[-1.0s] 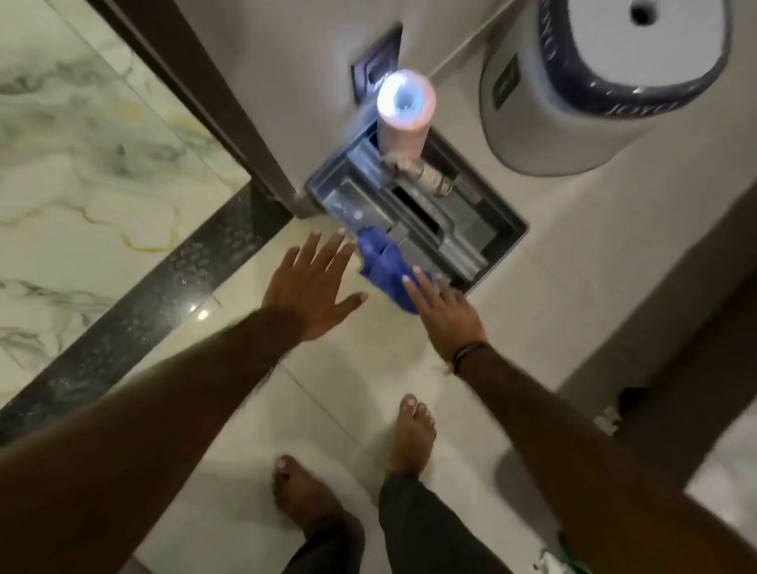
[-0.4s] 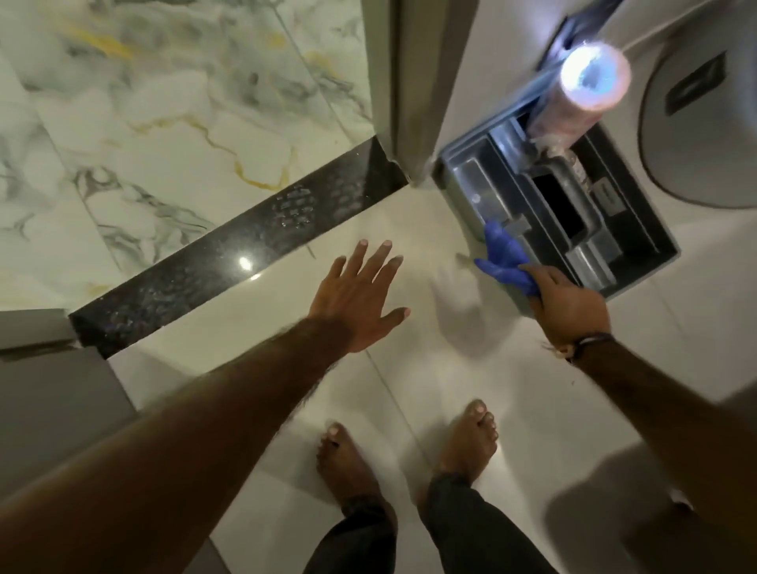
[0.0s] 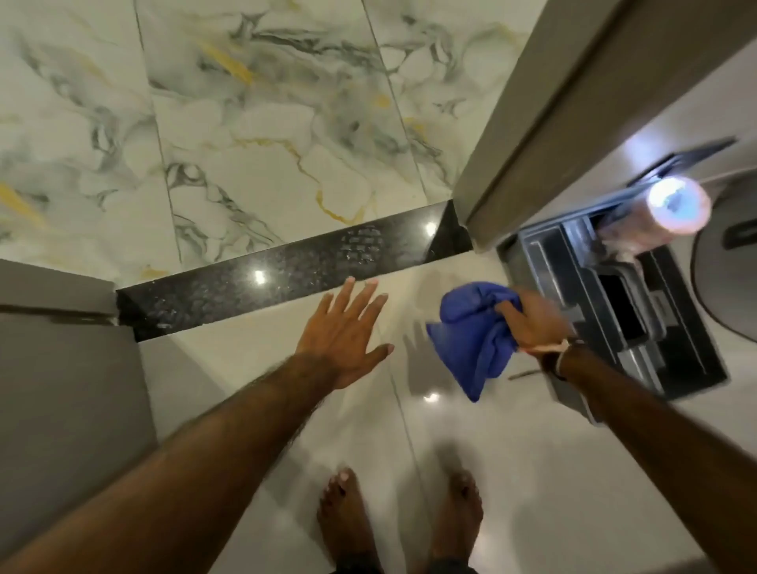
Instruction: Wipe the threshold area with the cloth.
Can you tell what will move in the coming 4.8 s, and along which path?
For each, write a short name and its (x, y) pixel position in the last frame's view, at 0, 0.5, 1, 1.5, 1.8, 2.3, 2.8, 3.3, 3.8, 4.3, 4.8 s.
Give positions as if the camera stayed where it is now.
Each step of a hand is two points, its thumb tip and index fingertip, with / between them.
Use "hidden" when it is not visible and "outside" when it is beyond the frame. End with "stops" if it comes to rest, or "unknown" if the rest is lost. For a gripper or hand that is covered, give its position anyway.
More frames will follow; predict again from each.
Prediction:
blue cloth: (474, 334) (412, 245) (388, 245) (308, 266) (244, 287) (152, 301) (228, 295) (384, 235) (433, 224) (330, 259) (194, 303)
left hand: (395, 340)/(383, 288) (358, 312)/(343, 278) (359, 319)/(342, 286) (315, 339)/(289, 309) (272, 356)/(243, 332) (217, 378)/(177, 362) (241, 358)/(199, 346) (300, 338)/(261, 314) (333, 323)/(303, 293) (294, 348)/(266, 319) (228, 377)/(195, 360)
right hand: (499, 303)/(494, 306) (412, 266)/(428, 252) (376, 258)/(375, 231) (299, 279)/(289, 256) (236, 305)/(220, 284) (144, 320)/(134, 299) (224, 306)/(207, 288) (375, 245)/(377, 226) (419, 222)/(433, 202) (320, 259)/(318, 239) (189, 318)/(172, 299)

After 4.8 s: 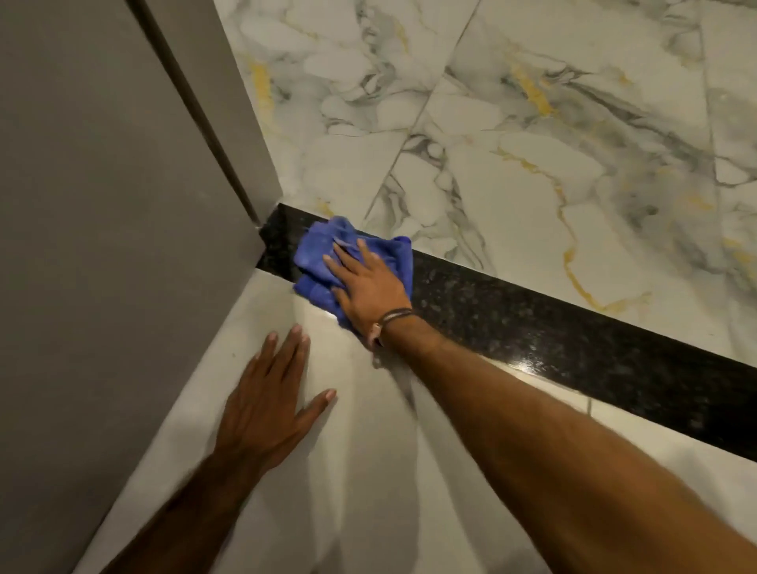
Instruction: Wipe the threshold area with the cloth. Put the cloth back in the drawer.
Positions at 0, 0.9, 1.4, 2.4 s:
blue cloth: (351, 270) (493, 310) (755, 418) outside
left hand: (329, 391)/(302, 335) (428, 384)/(393, 324) (530, 411)/(503, 341) outside
right hand: (334, 282)/(333, 249) (507, 322)/(508, 292) (728, 424)/(754, 404) outside

